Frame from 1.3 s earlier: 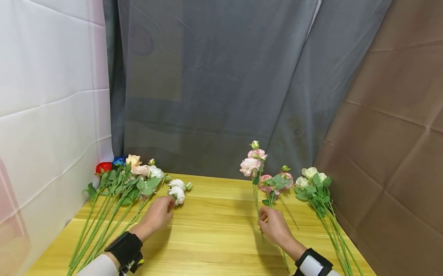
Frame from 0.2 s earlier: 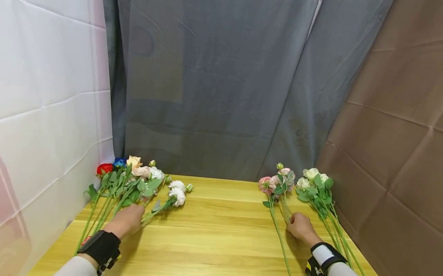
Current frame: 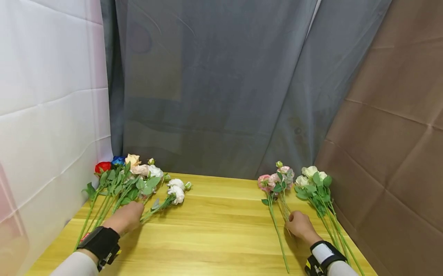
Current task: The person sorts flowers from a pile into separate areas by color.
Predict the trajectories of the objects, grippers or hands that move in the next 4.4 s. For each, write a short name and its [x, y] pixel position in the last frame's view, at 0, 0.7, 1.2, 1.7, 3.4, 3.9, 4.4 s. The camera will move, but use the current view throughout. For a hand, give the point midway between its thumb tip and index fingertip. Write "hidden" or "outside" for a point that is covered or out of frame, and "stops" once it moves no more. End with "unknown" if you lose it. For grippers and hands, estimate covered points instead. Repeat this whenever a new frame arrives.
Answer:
white two-bloom peony sprig: [169, 200] [176, 194] [183, 185] [199, 182] [245, 192] [244, 200] [244, 200]
right hand: [297, 224] [288, 204] [258, 207] [226, 223] [259, 231] [259, 232] [258, 234]

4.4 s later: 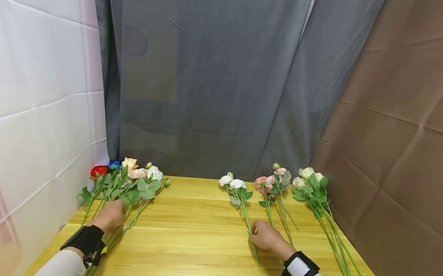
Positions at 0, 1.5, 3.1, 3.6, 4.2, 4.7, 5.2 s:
white single rose: [139, 195] [205, 180] [230, 200] stops
pale lilac-white flower with bud: [143, 207] [143, 207] [143, 207] [145, 206] [149, 204] [169, 195] [204, 193]
left hand: [124, 213] [209, 199] unknown
right hand: [256, 236] [208, 230] [241, 236] [240, 228] [239, 228] [225, 229] [208, 235]

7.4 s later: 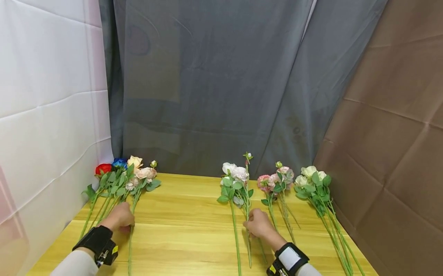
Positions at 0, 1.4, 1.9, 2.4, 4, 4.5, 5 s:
peach peony sprig with leaves: [138, 193] [182, 181] [204, 180] [205, 178] [207, 203] stops
cream-yellow rose: [123, 188] [123, 188] [123, 188] [123, 188] hidden [139, 179] [165, 186]
right hand: [252, 218] [220, 222] [201, 236] [212, 235] [219, 236] [216, 232] [205, 235]

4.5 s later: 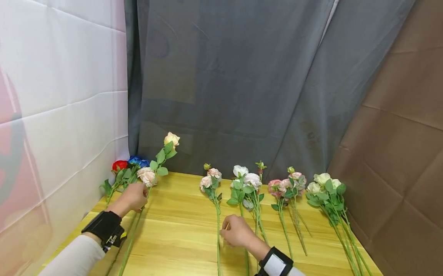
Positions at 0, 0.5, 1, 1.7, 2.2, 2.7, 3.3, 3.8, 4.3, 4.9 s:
cream-yellow rose: [153, 176] [177, 184] [202, 187] [200, 200] [200, 205] stops
peach peony sprig: [139, 193] [139, 193] [139, 193] [139, 193] [139, 193] [143, 199] [188, 191] [199, 191] [202, 197] [202, 200]
left hand: [147, 201] [170, 209] [201, 215] [178, 208] unknown
right hand: [225, 233] [214, 235] [201, 237] [205, 246] [205, 240] [220, 225] [201, 231] [194, 236] [199, 236] [205, 226]

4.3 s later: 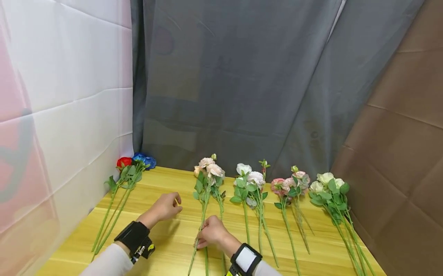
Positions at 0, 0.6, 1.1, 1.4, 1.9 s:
blue rose stem: [131, 188] [131, 188] [145, 191] [155, 193] hidden
left hand: [185, 207] [130, 209] unknown
right hand: [203, 234] [209, 223] [216, 228] [214, 229] unknown

